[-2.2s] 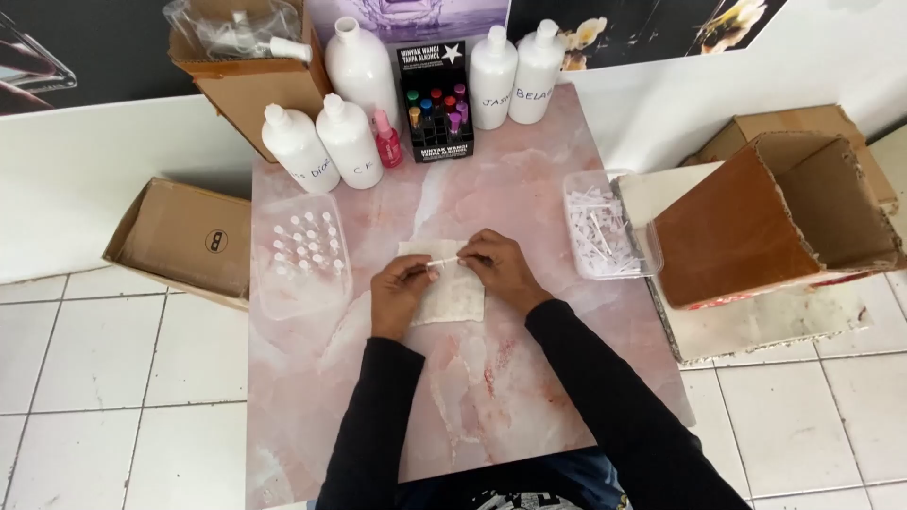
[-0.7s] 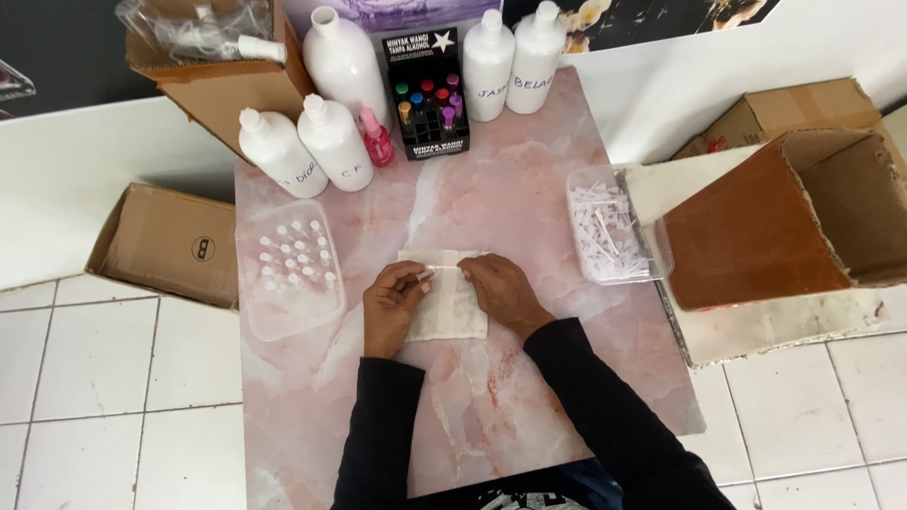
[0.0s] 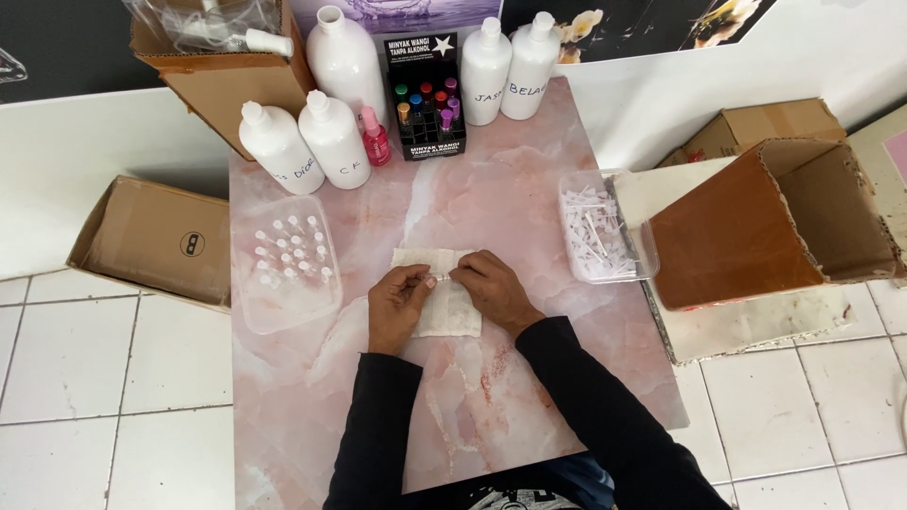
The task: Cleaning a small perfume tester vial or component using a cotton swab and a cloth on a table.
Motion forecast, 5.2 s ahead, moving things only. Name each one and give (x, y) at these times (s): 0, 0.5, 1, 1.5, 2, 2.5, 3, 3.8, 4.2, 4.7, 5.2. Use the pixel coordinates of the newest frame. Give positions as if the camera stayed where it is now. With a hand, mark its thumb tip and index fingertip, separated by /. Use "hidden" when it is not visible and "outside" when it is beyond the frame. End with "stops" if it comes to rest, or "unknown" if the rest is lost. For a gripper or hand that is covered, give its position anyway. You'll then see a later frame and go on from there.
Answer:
white cotton swab: (444, 276) (444, 269) (443, 281) (448, 268) (473, 241) (476, 235) (485, 237) stops
left hand: (433, 280)/(430, 266) (430, 278)/(425, 268) (428, 269)/(431, 273) (424, 276)/(420, 263) (433, 282)/(426, 270) (436, 282)/(428, 270) (434, 285)/(423, 267) (431, 285)/(426, 267) (436, 287)/(427, 264) (439, 267)/(425, 248) (587, 250)/(590, 247)
right hand: (455, 272)/(451, 276) (462, 266)/(456, 269) (458, 270)/(452, 274) (466, 262)/(459, 263) (488, 245)/(485, 243) (486, 246)/(485, 241) (491, 245)/(492, 236) (472, 261)/(469, 260) (472, 262)/(466, 262) (489, 270)/(483, 266) (618, 229)/(614, 221)

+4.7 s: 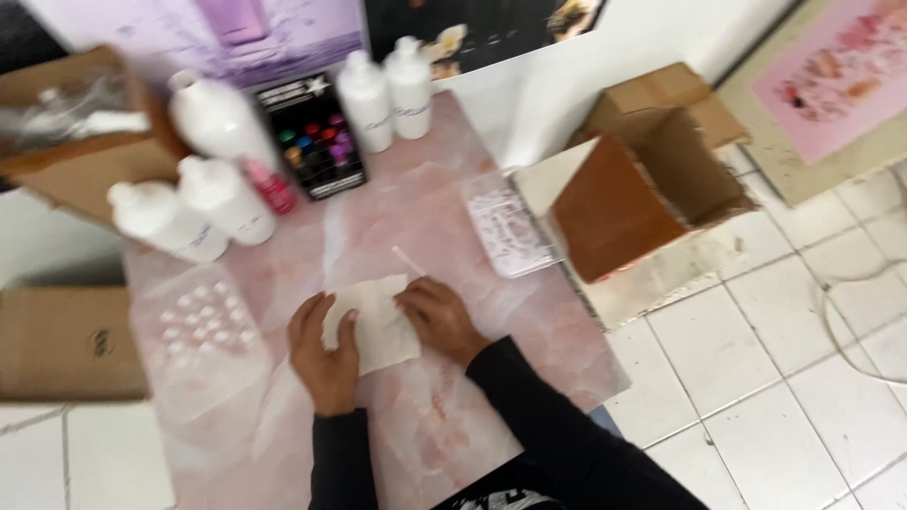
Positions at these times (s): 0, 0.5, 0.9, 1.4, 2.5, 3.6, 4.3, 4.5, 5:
small white vial cap: hidden hidden hidden (494, 226) (349, 287) (361, 300) (351, 307) (350, 311) (345, 316)
left hand: (352, 313)/(331, 299) (482, 256)/(484, 253) (505, 242)/(510, 235) (491, 243)/(494, 223) (342, 297)/(342, 290) (369, 316)/(359, 302) (368, 317)/(360, 302) (366, 318)/(359, 302) (363, 321)/(353, 314)
right hand: (401, 301)/(393, 299) (508, 227)/(501, 222) (519, 231)/(513, 229) (496, 230)/(494, 222) (351, 288)/(353, 272) (365, 298)/(364, 285) (353, 310)/(345, 303) (354, 309)/(344, 304) (349, 316)/(341, 314)

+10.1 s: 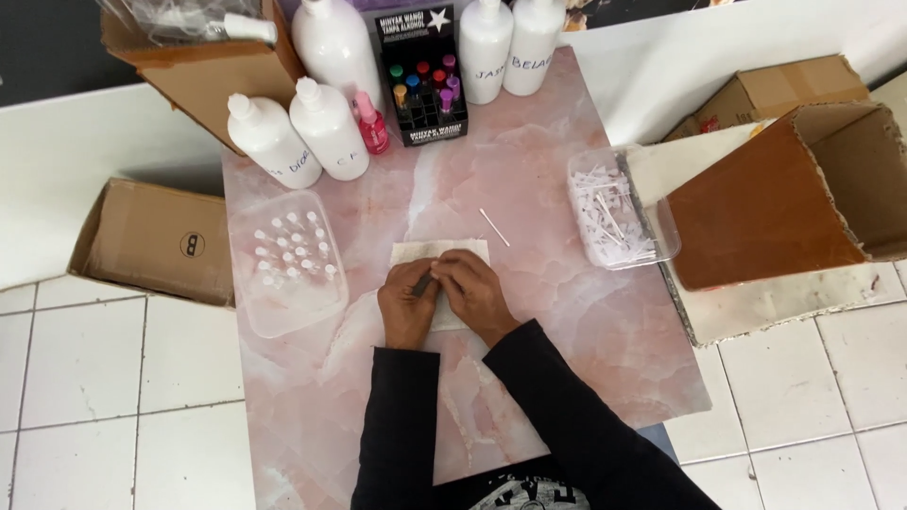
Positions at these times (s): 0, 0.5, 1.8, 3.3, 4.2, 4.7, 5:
small clear tester vial: (424, 282) (435, 272) (429, 273) (422, 272) (421, 271) (418, 264) (423, 275)
left hand: (439, 275)/(441, 263) (448, 273)/(441, 260) (437, 272)/(430, 266) (432, 272)/(425, 257) (433, 274)/(423, 252) (425, 273)/(412, 255) (428, 273)/(423, 266)
right hand: (435, 269)/(430, 266) (451, 257)/(441, 251) (441, 266)/(441, 265) (460, 259)/(456, 250) (459, 256)/(438, 263) (442, 281)/(440, 256) (432, 286)/(434, 264)

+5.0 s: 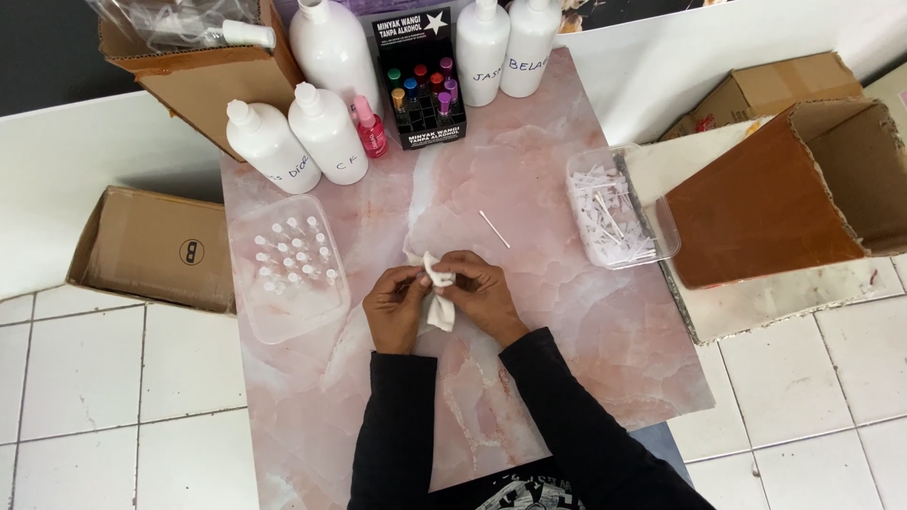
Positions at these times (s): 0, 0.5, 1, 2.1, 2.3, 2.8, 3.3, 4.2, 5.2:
small clear tester vial: (422, 276) (427, 276) (427, 272) hidden hidden hidden hidden (440, 283) (438, 282)
left hand: (428, 274)/(422, 268) (433, 278)/(430, 271) (418, 273)/(420, 268) (426, 279)/(428, 276) (425, 278)/(430, 276) (423, 276)/(427, 274) (437, 280)/(444, 277) (450, 290)/(438, 270) (443, 287)/(438, 268)
right hand: (432, 287)/(433, 265) (449, 265)/(438, 248) (452, 269)/(445, 246) (434, 289)/(426, 268) (432, 282)/(424, 264) (466, 275)/(460, 251) (463, 285)/(455, 269) (448, 285)/(442, 270) (482, 273)/(469, 256)

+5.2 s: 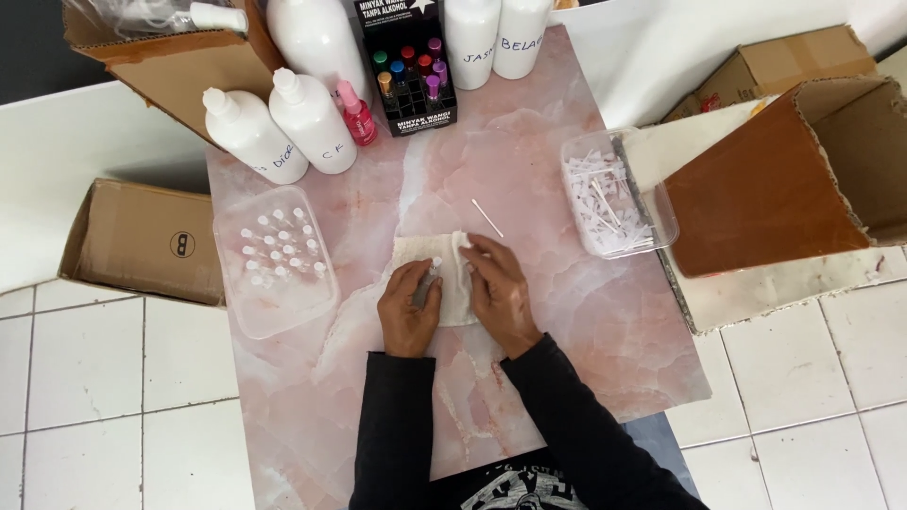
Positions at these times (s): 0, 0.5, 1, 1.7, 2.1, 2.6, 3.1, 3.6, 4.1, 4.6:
small clear tester vial: (429, 273) (421, 275) (427, 276) (434, 275) (431, 274) (433, 274) (426, 268) (361, 276) (283, 286) hidden
small white vial cap: (437, 262) (428, 261) (435, 262) (444, 264) (442, 265) (442, 267) (433, 260) (371, 268) (280, 278) hidden
left hand: (435, 279)/(430, 259) (429, 275)/(422, 259) (430, 279)/(427, 258) (438, 281)/(428, 260) (435, 280)/(429, 265) (434, 281)/(430, 265) (429, 274)/(422, 258) (381, 295)/(351, 267) (238, 317)/(202, 304) (246, 314)/(235, 284)
right hand: (473, 264)/(460, 247) (457, 267)/(455, 248) (445, 260)/(439, 255) (447, 258)/(447, 253) (444, 262)/(444, 259) (443, 266)/(442, 263) (427, 272)/(434, 258) (365, 271)/(370, 265) (282, 281)/(274, 272) (279, 288)/(257, 279)

